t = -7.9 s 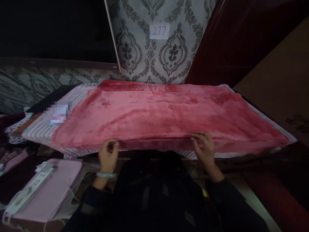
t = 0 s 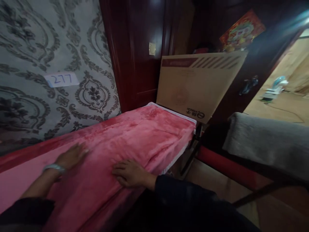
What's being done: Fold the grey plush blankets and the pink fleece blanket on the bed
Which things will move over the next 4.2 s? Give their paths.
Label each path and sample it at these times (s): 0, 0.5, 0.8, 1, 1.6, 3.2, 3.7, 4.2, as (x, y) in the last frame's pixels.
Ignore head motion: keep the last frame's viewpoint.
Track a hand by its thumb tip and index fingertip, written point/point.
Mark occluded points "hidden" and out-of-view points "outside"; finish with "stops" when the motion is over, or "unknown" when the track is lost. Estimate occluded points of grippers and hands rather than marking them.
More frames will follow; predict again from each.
pink fleece blanket: (89, 169) (97, 165) (100, 159) (101, 156) (103, 149) (104, 147) (103, 150) (112, 149)
right hand: (116, 179)/(111, 175) (173, 139)/(171, 141) unknown

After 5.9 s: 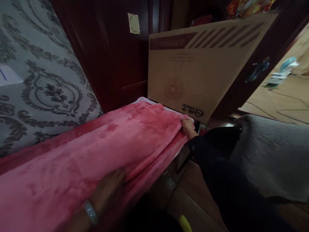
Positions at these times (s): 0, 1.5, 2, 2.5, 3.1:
pink fleece blanket: (72, 175) (58, 191) (66, 176) (74, 172) (80, 165)
left hand: (117, 181)/(126, 178) (115, 193)/(123, 190) (116, 196)/(124, 189) (111, 201)/(122, 195) (136, 157)/(140, 153)
right hand: (178, 115)/(180, 118) (190, 120)/(190, 119) (192, 125)/(191, 122) (191, 120)/(190, 119) (181, 121)/(182, 118)

